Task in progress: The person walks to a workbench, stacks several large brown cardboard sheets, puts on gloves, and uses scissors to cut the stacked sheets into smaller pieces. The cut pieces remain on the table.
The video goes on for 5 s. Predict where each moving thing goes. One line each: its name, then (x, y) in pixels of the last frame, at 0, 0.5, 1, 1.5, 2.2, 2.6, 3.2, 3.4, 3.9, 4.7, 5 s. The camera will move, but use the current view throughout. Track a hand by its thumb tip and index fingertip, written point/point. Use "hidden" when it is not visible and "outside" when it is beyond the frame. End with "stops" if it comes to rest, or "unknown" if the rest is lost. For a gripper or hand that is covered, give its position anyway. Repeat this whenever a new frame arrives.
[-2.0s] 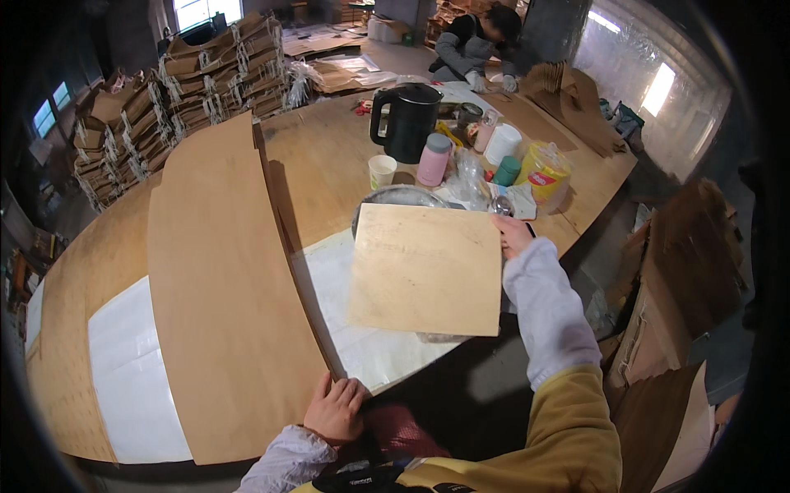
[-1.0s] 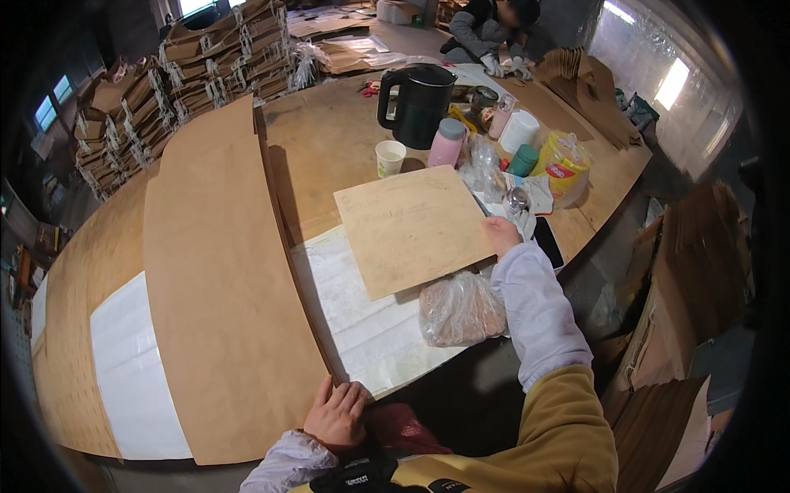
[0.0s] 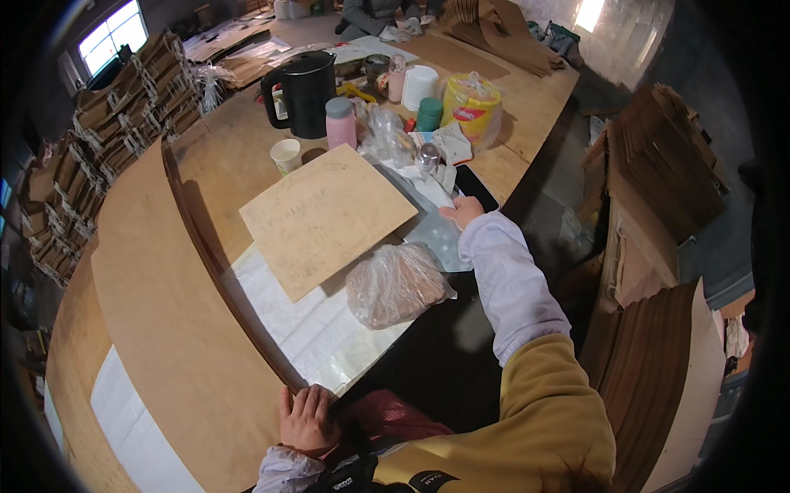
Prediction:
white knit work glove: (428, 185) (436, 187) (389, 270) (255, 447) (227, 472) (232, 449) (229, 479) (252, 483) hidden hidden hidden
white knit work glove: hidden hidden hidden (299, 461) (199, 408) stops
left hand: (334, 419)/(325, 394) (333, 419)/(325, 393) (346, 426)/(329, 392) (281, 466)/(266, 441) (230, 482)/(225, 465) (267, 486)/(257, 479) outside/(218, 475) (232, 477)/(251, 449) (186, 463)/(187, 438) (142, 450)/(141, 424) (165, 415)/(171, 400)
right hand: (441, 212)/(451, 212) (451, 193)/(455, 186) (437, 284)/(440, 267) (290, 439)/(285, 430) (267, 484)/(243, 474) (267, 475)/(259, 475) outside outside outside (259, 480)/(250, 479) (245, 491)/(237, 491)

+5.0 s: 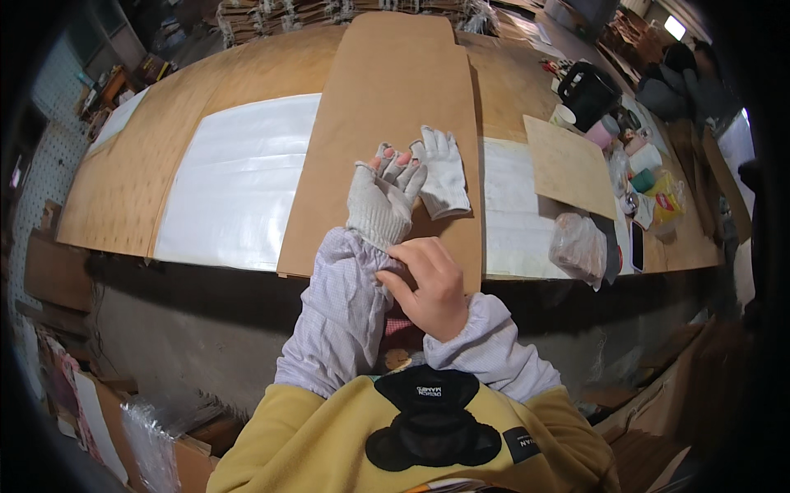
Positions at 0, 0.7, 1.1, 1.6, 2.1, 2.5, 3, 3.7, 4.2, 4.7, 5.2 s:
red-handled scissors: hidden hidden hidden hidden (617, 255) (617, 255) (617, 255) (617, 255) (617, 255) (623, 239) (642, 241)
white knit work glove: (442, 174) (436, 176) (434, 212) (481, 238) hidden hidden hidden hidden hidden hidden hidden
left hand: (363, 158)/(388, 153) (401, 244)/(402, 224) (438, 261)/(425, 259) (460, 320)/(454, 305) (469, 340)/(460, 322) (478, 340)/(490, 321) (389, 261)/(400, 223) stops
right hand: (392, 269)/(398, 258) (446, 207)/(444, 202) (437, 274)/(440, 252) (436, 211)/(427, 196) (489, 205)/(484, 178) (539, 253)/(541, 255) (604, 275)/(605, 281) (626, 263)/(638, 265) (630, 257)/(640, 254) (624, 251)/(627, 255) (647, 247)/(647, 248)

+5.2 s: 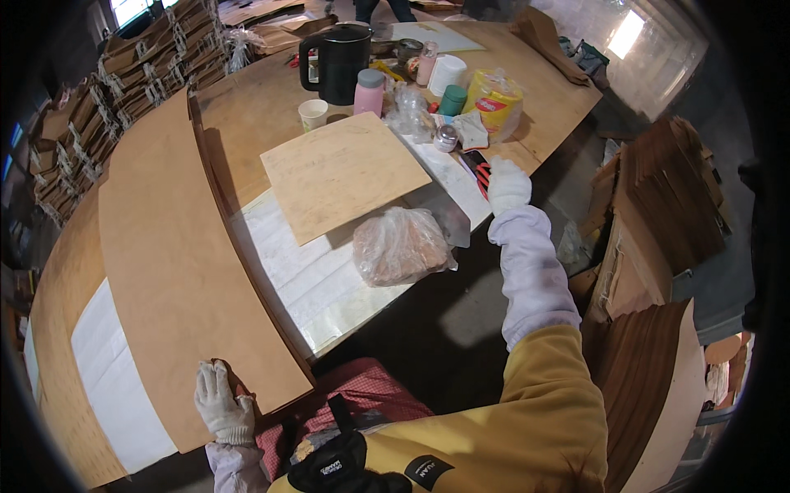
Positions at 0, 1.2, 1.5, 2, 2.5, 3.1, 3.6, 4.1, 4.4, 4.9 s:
red-handled scissors: (480, 175) (343, 164) stops
stack of brown paper sheets: (174, 259) (174, 259) (174, 259) (174, 259) (174, 259) (182, 294) (185, 308) (192, 332) (191, 336) (189, 339)
left hand: (239, 397)/(217, 364) (240, 397)/(218, 364) (241, 397)/(218, 365) (242, 399)/(223, 366) (168, 421)/(154, 398) (164, 428)/(166, 404) (172, 452)/(174, 436) (192, 454)/(203, 438) (199, 453)/(208, 439) (198, 452)/(211, 435)
right hand: (494, 171)/(496, 170) (368, 150)/(370, 144) (449, 201)/(447, 202) unknown

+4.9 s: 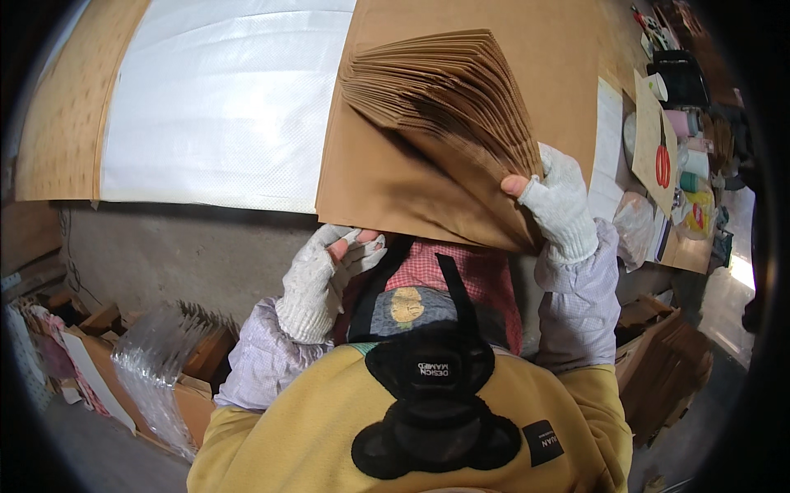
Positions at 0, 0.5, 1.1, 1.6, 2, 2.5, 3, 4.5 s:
stack of brown paper sheets: (463, 92) (467, 90) (468, 82) (472, 78) (488, 38) outside outside outside
left hand: (335, 242)/(358, 221) (329, 246)/(351, 225) (299, 260)/(306, 231) (260, 226)/(264, 196) (278, 46)/(280, 34) outside outside outside
right hand: (502, 180)/(501, 152) (512, 159)/(510, 162) (523, 141)/(527, 174) (524, 136)/(523, 173) (533, 172)/(532, 143) (569, 48)/(564, 61) (565, 31)/(575, 43) outside

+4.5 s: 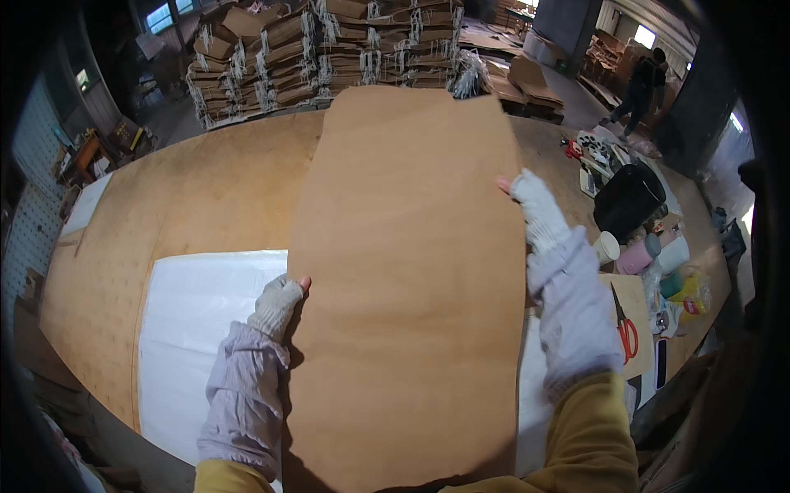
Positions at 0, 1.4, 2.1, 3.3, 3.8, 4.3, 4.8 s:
red-handled scissors: (623, 329) (623, 329) (623, 329) (623, 329) (611, 310) (554, 473) outside
stack of brown paper sheets: (405, 271) (424, 420) (415, 434) (431, 419) stops
left hand: (306, 283)/(300, 295) (288, 441)/(289, 438) (299, 436)/(304, 434) (415, 426)/(426, 389) (422, 434)/(432, 399) (434, 432)/(436, 404) (383, 471)/(383, 448)
right hand: (504, 180)/(505, 177) (539, 423)/(534, 405) (528, 423)/(534, 391) (542, 436)/(549, 420) (606, 312)/(610, 312) (550, 447)/(543, 442) outside

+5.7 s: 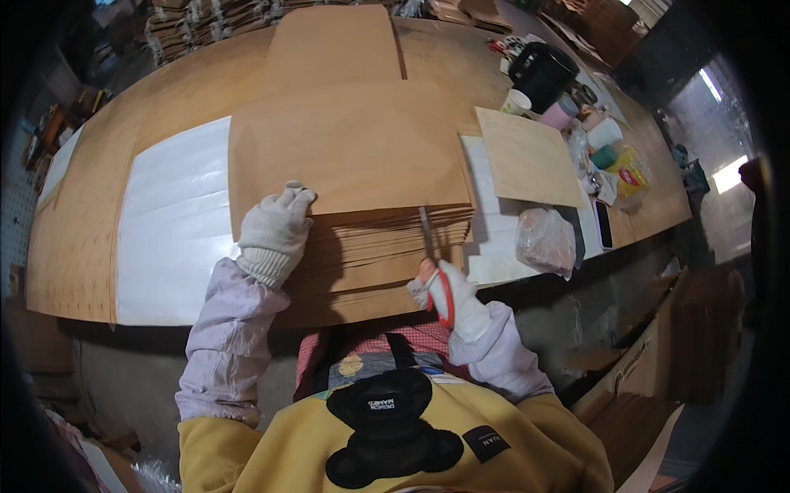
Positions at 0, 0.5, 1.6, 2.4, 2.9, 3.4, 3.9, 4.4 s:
red-handled scissors: (434, 270) (443, 257) (375, 262) (457, 240) (302, 263) (341, 261) (381, 252) (460, 238)
flat brown paper bag: (349, 148) (341, 151) (309, 107) stops
flat brown paper bag: hidden hidden (348, 187) (355, 182) (340, 179) (340, 155) (334, 149) (334, 149)
left hand: (302, 220)/(308, 196) (250, 224)/(245, 189) (313, 225)/(306, 184) (305, 217)/(307, 187) (251, 222)/(246, 188) (223, 148)/(228, 127) (329, 214)/(318, 182) (315, 207)/(318, 180)
right hand: (416, 263)/(421, 278) (434, 238)/(425, 263) (395, 233)/(371, 285) (445, 226)/(447, 253) (297, 244)/(304, 287) (364, 259)/(350, 290) (381, 234)/(377, 276) (451, 222)/(453, 253)

